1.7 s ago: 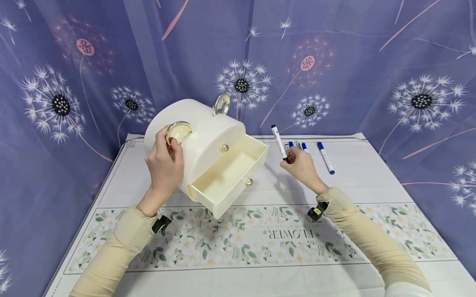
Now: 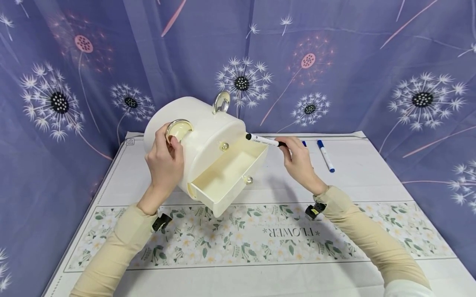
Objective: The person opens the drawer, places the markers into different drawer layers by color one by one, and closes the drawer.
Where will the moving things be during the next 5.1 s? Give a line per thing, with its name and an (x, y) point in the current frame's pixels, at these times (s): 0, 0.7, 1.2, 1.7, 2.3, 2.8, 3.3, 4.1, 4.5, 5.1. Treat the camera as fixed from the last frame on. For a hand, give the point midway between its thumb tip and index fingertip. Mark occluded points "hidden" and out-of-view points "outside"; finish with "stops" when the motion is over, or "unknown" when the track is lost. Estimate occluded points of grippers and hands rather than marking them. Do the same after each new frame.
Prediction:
white marker with black cap: (266, 141) (253, 149) (242, 161) (244, 169) stops
right hand: (281, 142) (275, 143) (265, 146) (255, 152) (253, 156) (254, 155) (262, 147) (286, 134) (288, 143) (294, 161)

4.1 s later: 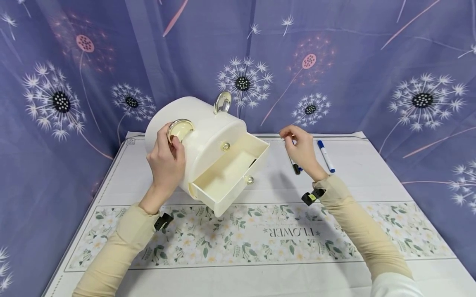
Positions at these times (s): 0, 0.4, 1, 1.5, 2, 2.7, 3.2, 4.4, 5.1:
white marker with black cap: (294, 164) (294, 164) (294, 164) (291, 156) (291, 156) (286, 153) (286, 148) (282, 140) (280, 135)
right hand: (287, 134) (289, 143) (294, 161) (297, 165) (295, 166) (292, 161) (294, 157) (291, 150) (289, 144)

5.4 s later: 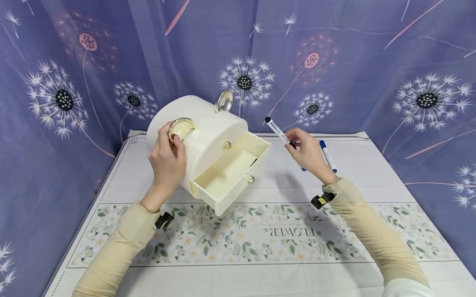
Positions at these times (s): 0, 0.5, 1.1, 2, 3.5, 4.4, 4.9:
white marker with black cap: (280, 134) (274, 136) (262, 143) (255, 153) (236, 174) stops
right hand: (288, 141) (284, 138) (277, 140) (272, 143) (267, 150) (285, 142) (291, 144)

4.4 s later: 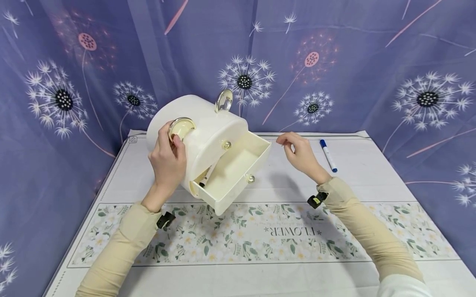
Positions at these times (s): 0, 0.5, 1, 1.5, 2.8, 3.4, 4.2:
right hand: (285, 142) (291, 144) (297, 148) (308, 153) (309, 160) (311, 160) (304, 159)

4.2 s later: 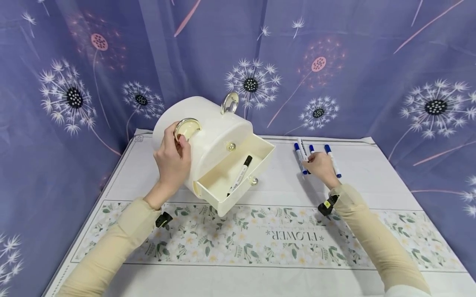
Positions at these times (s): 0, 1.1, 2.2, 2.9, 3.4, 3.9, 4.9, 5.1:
white marker with black cap and bold print: (305, 152) (302, 150) (300, 145) (298, 141) (294, 139) (288, 136) (261, 156) (259, 157)
right hand: (308, 163) (310, 161) (310, 156) (309, 150) (306, 148) (299, 142) (279, 147) (277, 147)

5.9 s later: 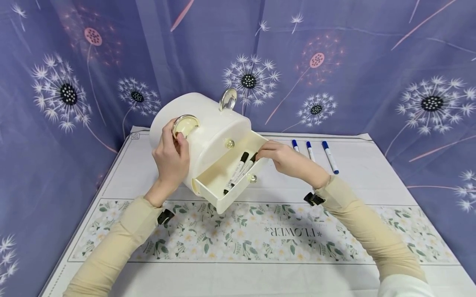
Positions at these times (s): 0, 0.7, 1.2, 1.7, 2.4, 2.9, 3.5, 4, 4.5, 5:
right hand: (267, 156) (265, 156) (266, 166) (257, 181) (253, 183) (253, 183) (252, 180) (249, 179) (247, 178) (246, 176)

